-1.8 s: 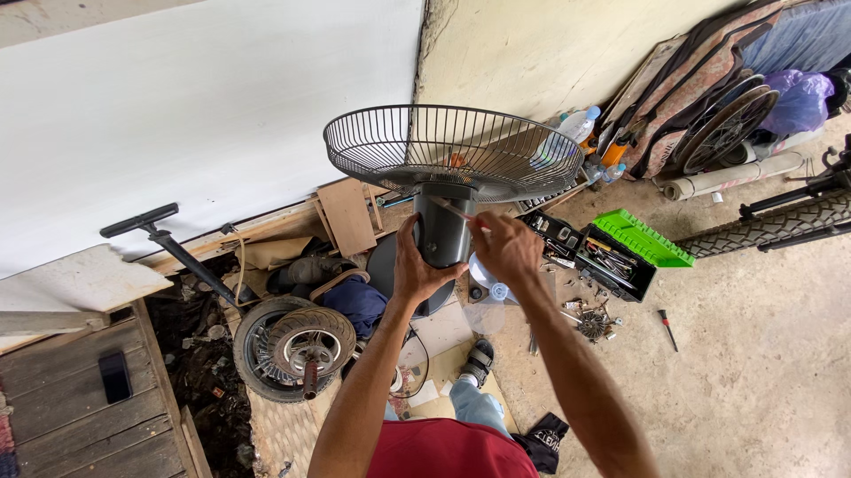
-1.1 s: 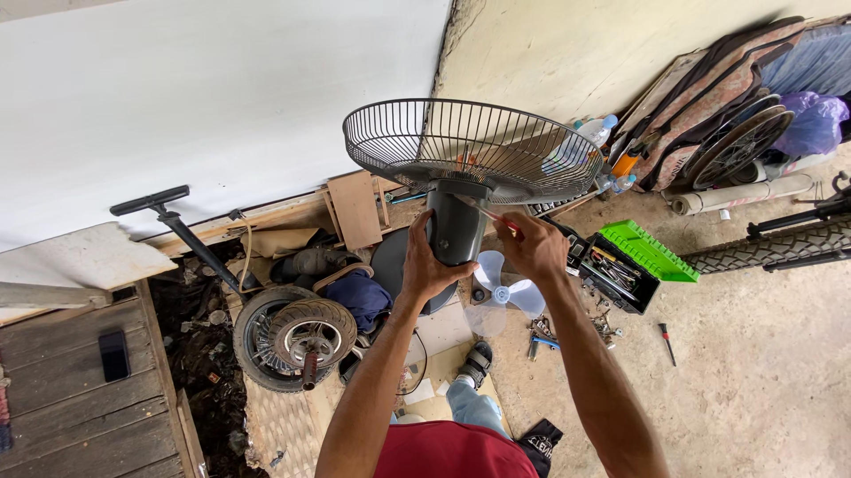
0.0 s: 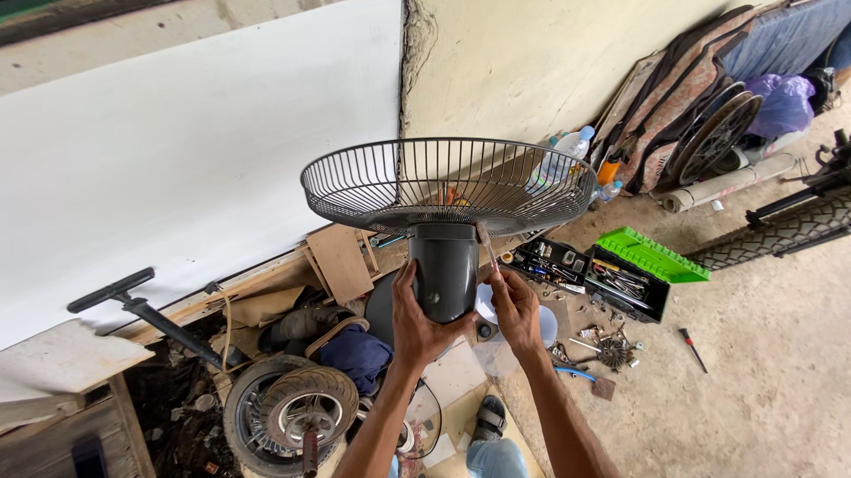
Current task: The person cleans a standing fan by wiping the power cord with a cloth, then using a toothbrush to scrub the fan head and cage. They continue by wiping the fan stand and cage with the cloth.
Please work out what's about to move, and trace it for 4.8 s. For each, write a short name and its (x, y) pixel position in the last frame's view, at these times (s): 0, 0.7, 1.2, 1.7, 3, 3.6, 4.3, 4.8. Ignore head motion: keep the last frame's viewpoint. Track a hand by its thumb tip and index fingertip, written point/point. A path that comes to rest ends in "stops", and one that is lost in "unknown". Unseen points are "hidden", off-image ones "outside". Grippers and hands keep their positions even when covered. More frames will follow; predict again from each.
black standing fan: (444, 252) (441, 268) (438, 294) (443, 288) (431, 293) (437, 295) (446, 300) (444, 297)
red-handled toothbrush: (493, 262) (483, 273) (482, 273) (483, 286) (529, 272) (494, 234) (579, 237) (544, 241)
left hand: (471, 311)/(411, 260) (463, 309)/(410, 273) (467, 321)/(401, 303) (466, 301)/(402, 284) (434, 281)/(382, 276) (458, 284)/(400, 290) (471, 288)/(418, 299) (467, 284)/(415, 295)
right hand: (495, 275)/(484, 282) (485, 290)/(474, 288) (482, 292)/(471, 281) (484, 303)/(470, 296) (531, 286)/(533, 274) (494, 249)/(495, 236) (572, 247)/(584, 236) (539, 256)/(547, 241)

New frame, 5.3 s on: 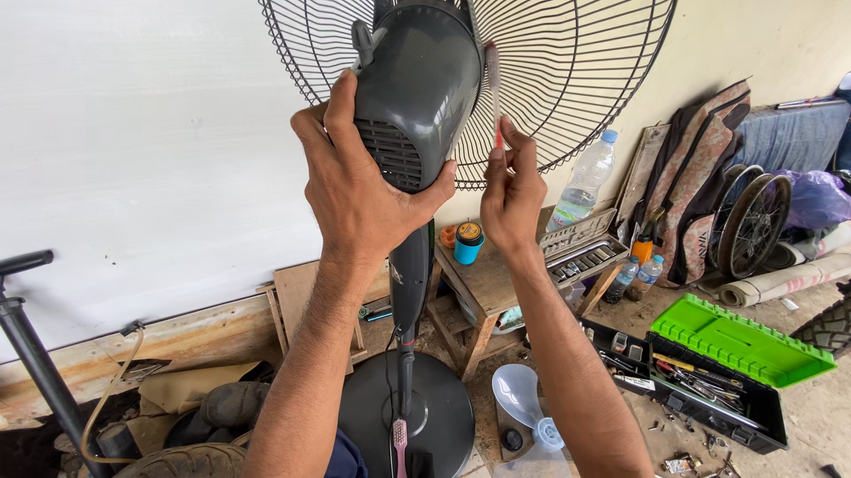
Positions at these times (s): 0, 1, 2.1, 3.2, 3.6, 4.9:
black standing fan: (420, 153) (416, 150) (409, 150) (412, 150) (408, 143) (402, 145)
red-handled toothbrush: (497, 122) (505, 175) (500, 121) (510, 153) (483, 154) (497, 82)
left hand: (446, 157)/(344, 74) (380, 159)/(305, 54) (422, 158)/(323, 76) (410, 159)/(309, 80) (415, 153)/(310, 75) (421, 156)/(320, 70)
right hand: (500, 154)/(505, 127) (506, 202)/(513, 172) (497, 153)/(506, 122) (512, 189)/(523, 152) (481, 183)/(481, 160) (518, 103)/(501, 80)

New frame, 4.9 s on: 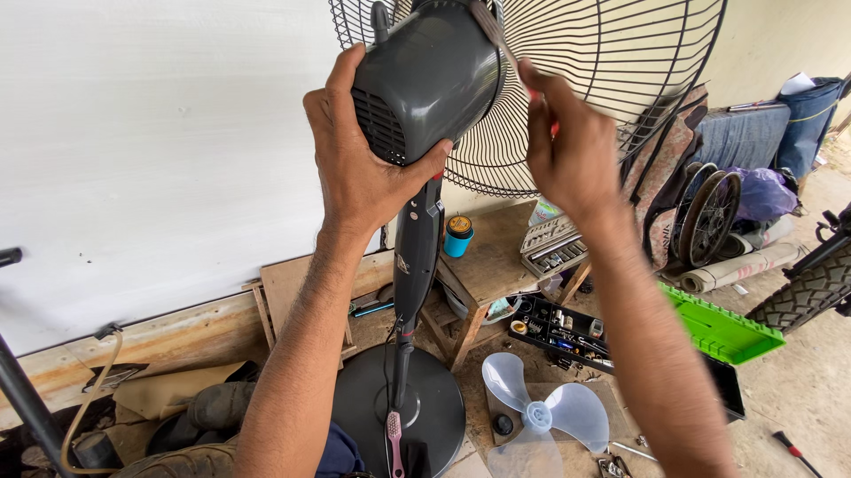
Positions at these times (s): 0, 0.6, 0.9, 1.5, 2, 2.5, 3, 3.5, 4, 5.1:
black standing fan: (425, 135) (429, 142) (427, 154) (432, 160) (428, 165) (421, 163) (428, 168) (427, 167) (422, 168) (438, 155)
red-handled toothbrush: (521, 74) (484, 210) (474, 202) (464, 188) (437, 198) (432, 231) (452, 213) (460, 241) (484, 281) (678, 208)
left hand: (445, 146)/(357, 56) (444, 155)/(343, 71) (448, 221)/(389, 169) (419, 220)/(409, 189) (379, 211)/(405, 187) (398, 219)/(401, 193) (410, 227)/(403, 202) (410, 227)/(404, 201) (405, 228)/(399, 203) (415, 150)/(418, 172)
right hand: (541, 95)/(525, 73) (487, 230)/(486, 207) (474, 225)/(476, 198) (466, 212)/(468, 185) (435, 208)/(441, 187) (436, 251)/(435, 227) (467, 224)/(471, 221) (466, 258)/(465, 255) (492, 300)/(487, 299) (677, 231)/(676, 222)

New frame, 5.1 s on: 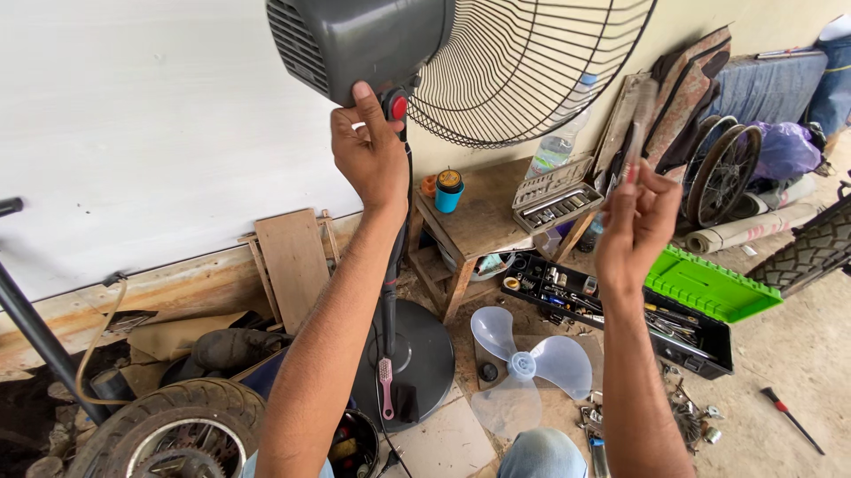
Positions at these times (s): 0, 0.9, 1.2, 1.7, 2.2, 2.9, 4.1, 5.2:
black standing fan: (394, 101) (396, 105) (406, 113) (420, 120) (414, 129) (415, 119) (436, 109) (426, 106)
red-handled toothbrush: (634, 157) (563, 198) (488, 204) (505, 206) (505, 212) (496, 215) (347, 127) (331, 112)
left hand: (365, 94)/(376, 119) (381, 128)/(371, 135) (412, 196)/(367, 151) (421, 199)/(386, 164) (426, 196)/(379, 169) (427, 191)/(377, 185) (225, 66)/(225, 66) (253, 91)/(195, 59)
right hand: (631, 179)/(632, 171) (548, 217)/(546, 215) (475, 221)/(471, 224) (477, 219)/(477, 223) (476, 224)/(473, 227) (465, 228)/(464, 229) (357, 156)/(336, 146) (340, 115)/(314, 145)

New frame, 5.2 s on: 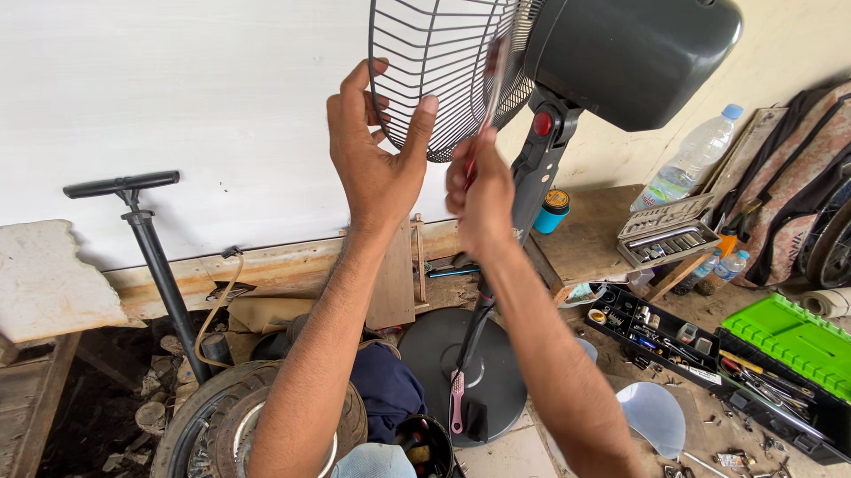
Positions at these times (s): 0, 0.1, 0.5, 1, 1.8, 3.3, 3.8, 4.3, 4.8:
black standing fan: (548, 122) (547, 121) (545, 124) (545, 124) (499, 254) stops
red-handled toothbrush: (485, 126) (505, 105) (494, 127) (474, 159) (545, 307) (480, 380) (484, 379) (488, 371) (493, 412)
black cloth: (476, 420) (476, 420) (476, 420) (476, 420) (476, 420) (476, 420) (476, 420) (476, 386) (486, 352)
left hand: (429, 101)/(381, 65) (435, 110)/(379, 66) (430, 115)/(378, 73) (427, 111)/(373, 72) (488, 228)/(473, 247) (473, 379)/(464, 380) (464, 378)/(455, 381) (456, 378)/(448, 380) (464, 341)/(451, 329)
right hand: (495, 131)/(460, 157) (513, 108)/(480, 135) (501, 132)/(468, 157) (478, 167)/(444, 188) (543, 295)/(515, 313) (489, 396)/(489, 390) (481, 394)/(490, 390) (477, 391)/(486, 387) (488, 345)/(498, 345)

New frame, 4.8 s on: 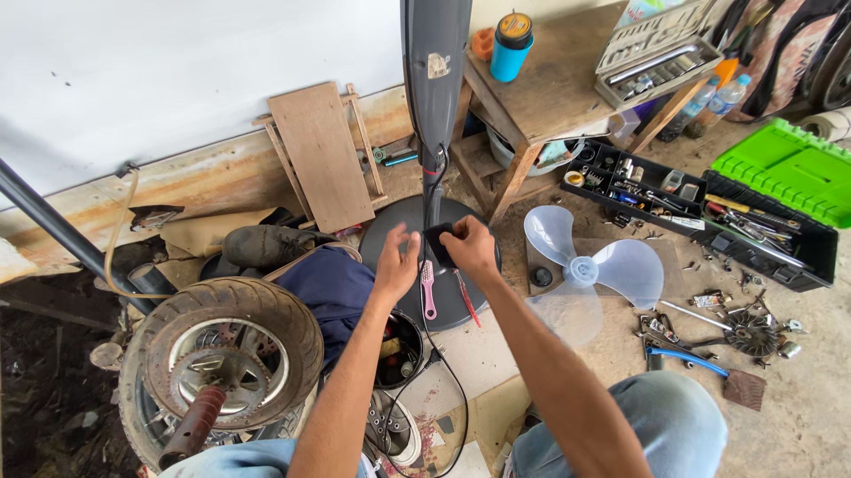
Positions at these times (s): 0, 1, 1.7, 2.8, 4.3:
black standing fan: (435, 93) (435, 93) (435, 93) outside outside
black cloth: (440, 244) (437, 207) (399, 198) outside outside
left hand: (416, 237)/(404, 227) (407, 188)/(400, 190) (350, 142)/(341, 162) outside outside
right hand: (445, 238)/(456, 236) (444, 213)/(448, 172) (420, 188)/(411, 176) outside outside

